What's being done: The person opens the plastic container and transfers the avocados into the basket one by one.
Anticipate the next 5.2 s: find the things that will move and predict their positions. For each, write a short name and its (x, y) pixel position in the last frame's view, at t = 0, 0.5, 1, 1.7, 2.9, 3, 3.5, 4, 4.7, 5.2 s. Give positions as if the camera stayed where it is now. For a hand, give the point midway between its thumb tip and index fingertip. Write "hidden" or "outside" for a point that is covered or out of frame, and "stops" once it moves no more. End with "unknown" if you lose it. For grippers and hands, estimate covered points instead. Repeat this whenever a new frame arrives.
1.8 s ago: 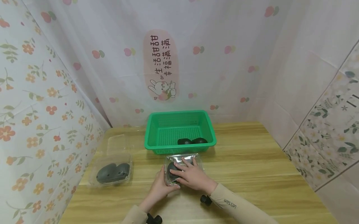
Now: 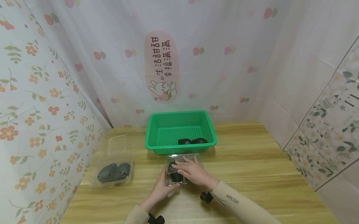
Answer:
left hand: (173, 175) (173, 175) (173, 175) (173, 176) (172, 174) (172, 175) (172, 175) (170, 174) (168, 173) (167, 171)
right hand: (176, 169) (177, 167) (177, 165) (176, 165) (176, 161) (177, 160) (179, 156) (181, 152) (185, 151) (189, 151)

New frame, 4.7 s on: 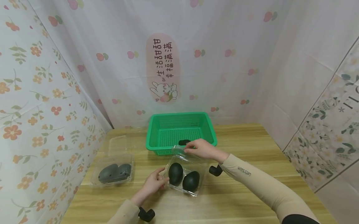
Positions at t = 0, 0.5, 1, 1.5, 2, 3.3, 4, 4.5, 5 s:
left hand: (168, 174) (167, 171) (166, 169) (165, 166) (163, 163) (161, 159) (159, 170) stops
right hand: (186, 152) (190, 152) (195, 151) (200, 153) (204, 156) (212, 170) (210, 173) (211, 173) (213, 172)

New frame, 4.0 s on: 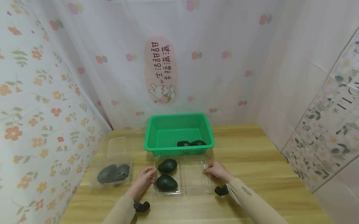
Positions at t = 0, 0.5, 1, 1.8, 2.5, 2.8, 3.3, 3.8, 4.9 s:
right hand: (208, 174) (208, 174) (211, 173) (202, 165) (170, 175) (166, 180) (163, 183) (161, 185) (163, 182)

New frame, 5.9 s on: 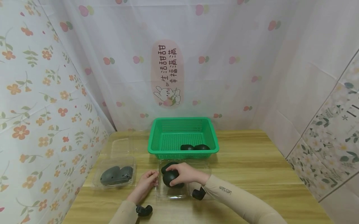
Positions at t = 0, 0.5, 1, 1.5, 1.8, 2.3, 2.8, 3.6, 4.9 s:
dark green avocado: (173, 178) (176, 172) (179, 166) (181, 162) (181, 159) (181, 156) (181, 150) (181, 142) (179, 139)
right hand: (169, 178) (172, 170) (175, 165) (176, 161) (177, 159) (178, 155) (178, 150) (178, 141) (176, 137)

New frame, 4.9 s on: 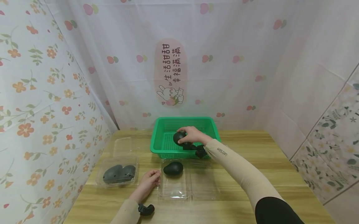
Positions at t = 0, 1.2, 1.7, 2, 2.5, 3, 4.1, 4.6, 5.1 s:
dark green avocado: (182, 139) (179, 141) (179, 144) (179, 144) (179, 145) (179, 146) stops
right hand: (179, 137) (177, 141) (176, 143) (176, 143) (177, 145) (177, 145) (178, 146) (182, 141) (181, 150)

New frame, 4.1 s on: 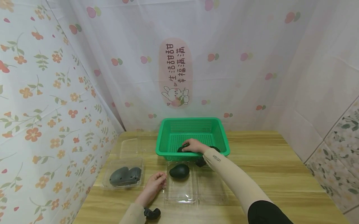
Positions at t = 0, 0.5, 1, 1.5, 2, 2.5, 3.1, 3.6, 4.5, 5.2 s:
right hand: (184, 148) (188, 143) (187, 152) (182, 165) (179, 172) (177, 177) (178, 181) (177, 180) (177, 175) (179, 172)

